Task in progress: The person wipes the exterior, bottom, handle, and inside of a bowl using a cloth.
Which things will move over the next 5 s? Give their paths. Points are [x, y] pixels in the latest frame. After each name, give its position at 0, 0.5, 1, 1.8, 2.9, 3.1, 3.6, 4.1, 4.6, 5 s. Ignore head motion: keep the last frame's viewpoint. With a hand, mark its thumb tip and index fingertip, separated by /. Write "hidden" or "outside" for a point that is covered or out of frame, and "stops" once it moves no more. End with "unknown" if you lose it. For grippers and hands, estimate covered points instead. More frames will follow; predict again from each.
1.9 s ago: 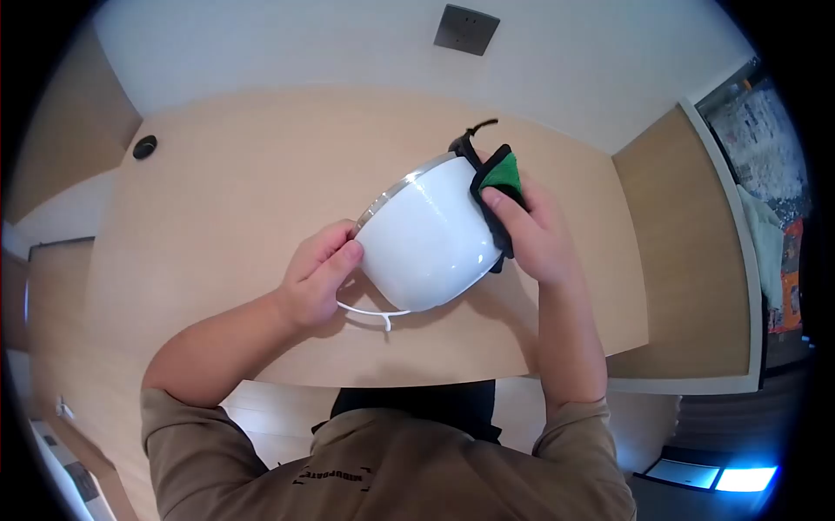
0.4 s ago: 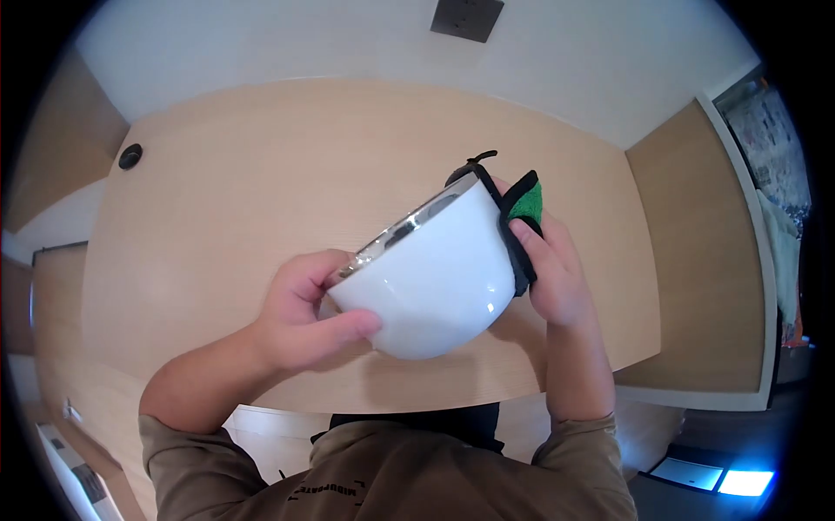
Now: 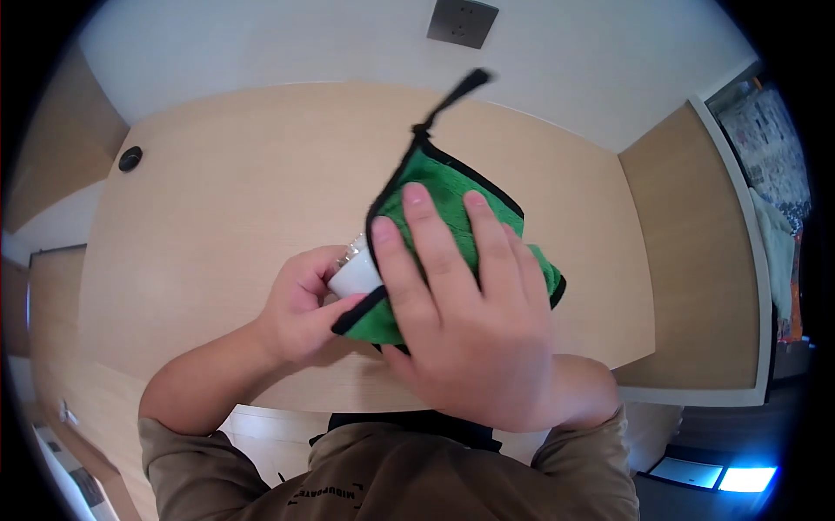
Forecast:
white bowl with handle and steel interior: [365, 271] [415, 256] [381, 256] [405, 244] [419, 252] [457, 247] [383, 288] [417, 295] [412, 292] [417, 178]
green and dark gray cloth: [450, 241] [487, 193] [431, 228] [487, 255] [497, 222] [543, 174] [440, 240] [410, 232] [409, 225] [433, 256]
left hand: [370, 299]/[375, 280] [359, 292]/[372, 272] [351, 292]/[365, 270] [336, 278]/[352, 260] [343, 294]/[360, 260] [381, 289]/[390, 253] [385, 356]/[398, 299] [385, 348]/[391, 345] [384, 349]/[381, 347] [376, 345]/[385, 349]
right hand: [405, 308]/[395, 216] [470, 177]/[448, 199] [419, 272]/[432, 183] [468, 180]/[441, 202] [483, 178]/[456, 194] [519, 186]/[507, 145] [417, 303]/[403, 201] [415, 255]/[382, 190] [409, 225]/[389, 179] [399, 328]/[354, 274]

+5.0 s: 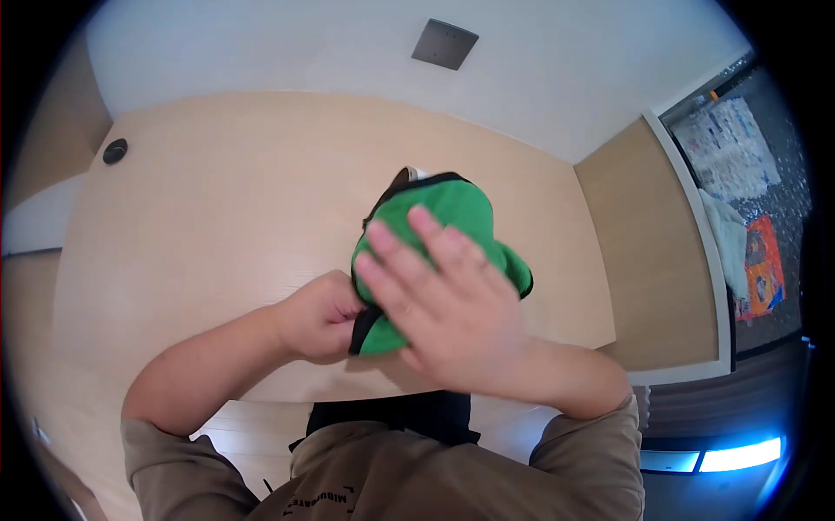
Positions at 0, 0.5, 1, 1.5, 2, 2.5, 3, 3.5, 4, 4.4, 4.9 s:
white bowl with handle and steel interior: [415, 182] [433, 282] [417, 238] [424, 220] [429, 252] [417, 261] [409, 246] [353, 235] [370, 217] stops
green and dark gray cloth: [441, 241] [445, 206] [448, 290] [440, 277] [449, 310] [499, 278] [485, 296] [488, 300] [486, 302] [415, 307] [348, 237]
left hand: [378, 330]/[386, 333] [378, 337]/[392, 323] [376, 365]/[414, 362] [384, 356]/[409, 352] [391, 337]/[394, 339] [354, 302]/[392, 278] [377, 302]/[348, 181] [333, 317]/[307, 179] [308, 362]/[281, 150] [289, 261]/[276, 221] [268, 213]/[256, 147]
right hand: [410, 304]/[376, 256] [440, 217]/[413, 185] [408, 371]/[379, 340] [427, 346]/[407, 311] [442, 353]/[430, 345] [498, 261]/[475, 251] [500, 271]/[487, 252] [562, 289]/[507, 255] [558, 261]/[506, 240] [577, 222]/[521, 226] [510, 178]/[509, 160]

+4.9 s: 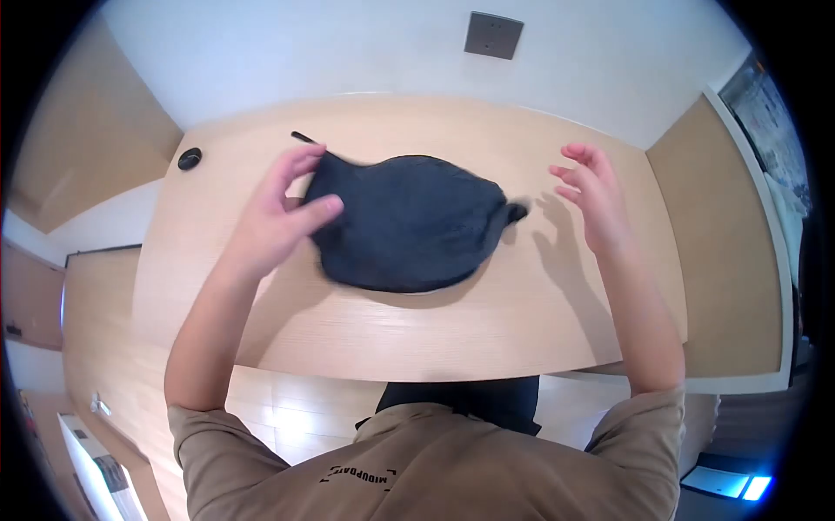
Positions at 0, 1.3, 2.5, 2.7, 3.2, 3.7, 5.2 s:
green and dark gray cloth: [411, 224] [429, 207] [457, 208] [454, 197] [436, 195] [450, 197] [441, 238]
left hand: [335, 204]/[321, 147] [398, 267]/[380, 177] [430, 269]/[446, 158] [447, 229]/[460, 148] [436, 261]/[403, 143] [457, 220]/[457, 161] [411, 280]/[428, 156]
right hand: [566, 163]/[566, 145] [448, 149]/[453, 118] [469, 274]/[441, 171] [428, 252]/[435, 127] [445, 241]/[458, 145] [455, 166]/[461, 139] [444, 280]/[422, 202]

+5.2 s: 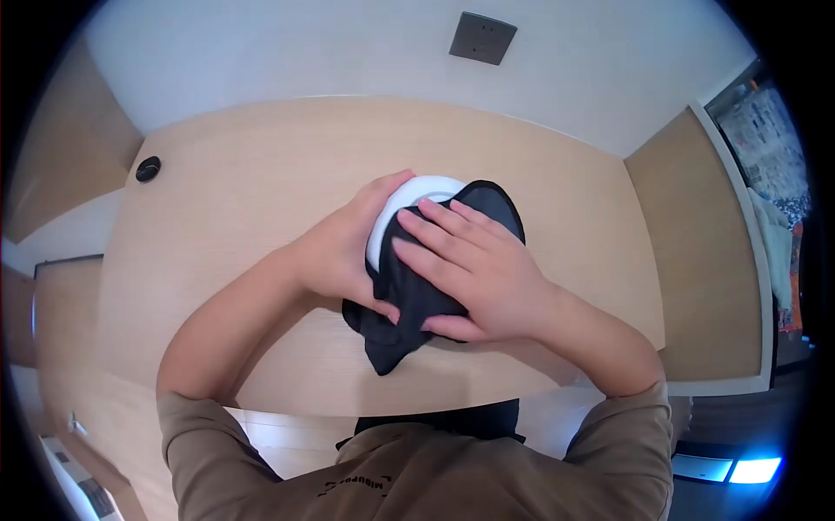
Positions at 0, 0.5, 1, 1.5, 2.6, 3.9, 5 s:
white bowl with handle and steel interior: [420, 228] [420, 228] [420, 228] [420, 228] [420, 228] [450, 226] [441, 233]
green and dark gray cloth: [431, 274] [439, 288] [427, 266] [518, 162] [499, 267] [532, 227] [539, 259]
left hand: [395, 317]/[413, 176] [357, 248]/[415, 185] [351, 234]/[419, 185] [421, 295]/[385, 157] [429, 302]/[465, 253] [433, 295]/[433, 216] [290, 198]/[415, 189]
right hand: [432, 316]/[410, 234] [465, 308]/[437, 269] [406, 228]/[424, 183] [581, 136]/[578, 113] [526, 274]/[536, 225] [564, 205]/[538, 198] [561, 256]/[541, 213]

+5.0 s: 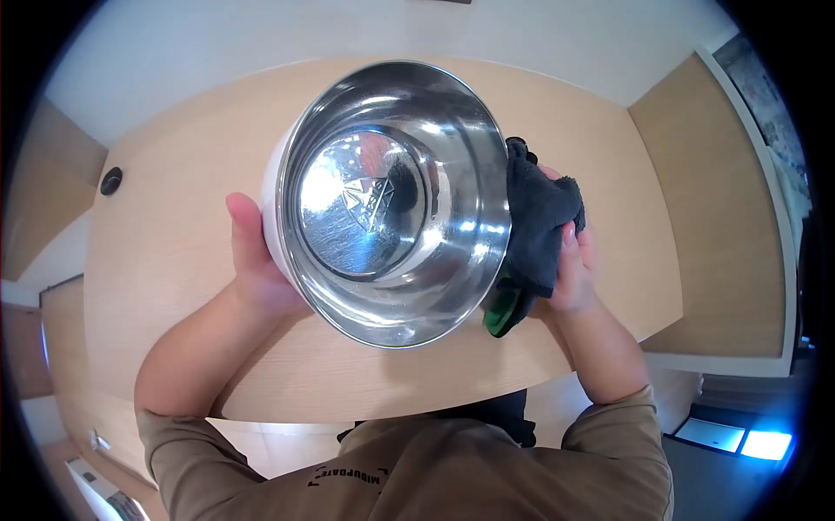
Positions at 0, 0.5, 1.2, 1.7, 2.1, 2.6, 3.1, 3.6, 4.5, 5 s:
white bowl with handle and steel interior: [388, 204] [384, 207] [361, 184] [376, 199] [375, 209] [372, 214] [365, 185] [301, 226] [318, 242] [300, 289]
green and dark gray cloth: [535, 228] [524, 226] [427, 196] [409, 260] [433, 218] [442, 245] [441, 295] [377, 257] [380, 281] [358, 245]
left hand: [196, 192]/[336, 149] [276, 151]/[371, 149] [262, 142]/[354, 126] [262, 165]/[347, 152] [260, 161]/[365, 149] [259, 207]/[341, 151] [275, 350]/[250, 137] [168, 155]/[268, 106] [236, 143]/[297, 134] [300, 159]/[341, 184]
right hand: [564, 222]/[533, 167] [520, 238]/[534, 192] [455, 224]/[436, 168] [397, 362]/[385, 273] [490, 252]/[444, 201] [420, 345]/[386, 265] [386, 364]/[361, 290] [417, 329]/[359, 300] [431, 367]/[373, 312] [399, 282]/[361, 247]

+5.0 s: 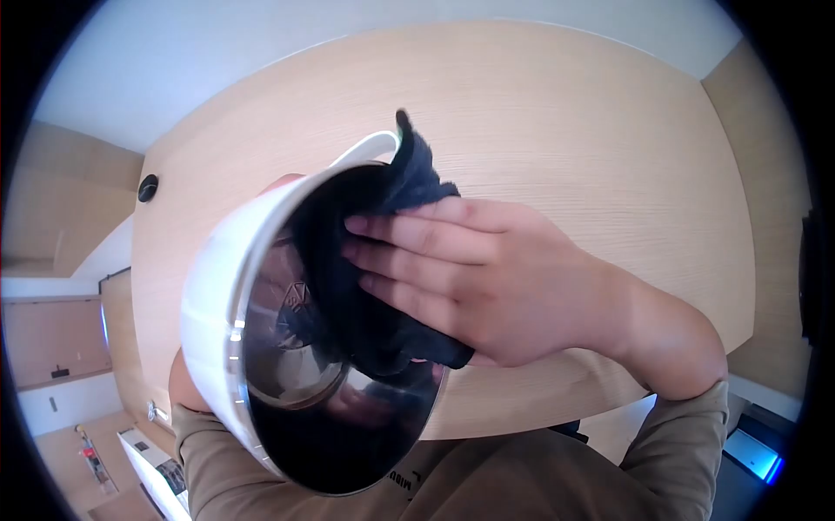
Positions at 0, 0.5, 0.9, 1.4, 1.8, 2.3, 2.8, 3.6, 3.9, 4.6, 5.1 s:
white bowl with handle and steel interior: [307, 326] [324, 310] [325, 293] [279, 301] [325, 286] [308, 315] [309, 262] [316, 278] [316, 280] [308, 290] [326, 283]
green and dark gray cloth: [378, 267] [420, 269] [414, 324] [460, 270] [380, 331] [335, 257] [338, 312] [357, 327] [411, 269] [412, 246] [430, 244]
left hand: [303, 165]/[359, 188] [310, 174]/[366, 200] [263, 167]/[321, 178] [240, 172]/[299, 176] [249, 188]/[306, 184] [276, 157]/[341, 178] [299, 153]/[363, 182] [278, 150]/[342, 171] [278, 147]/[337, 166] [281, 144]/[333, 164] [275, 155]/[330, 169]
right hand: [429, 312]/[383, 268] [429, 359]/[403, 294] [439, 419]/[402, 401] [532, 164]/[352, 206] [393, 465]/[344, 424] [376, 333]/[308, 219] [378, 388]/[329, 323] [389, 423]/[342, 383] [419, 358]/[390, 306] [401, 354]/[347, 276] [445, 372]/[414, 341]

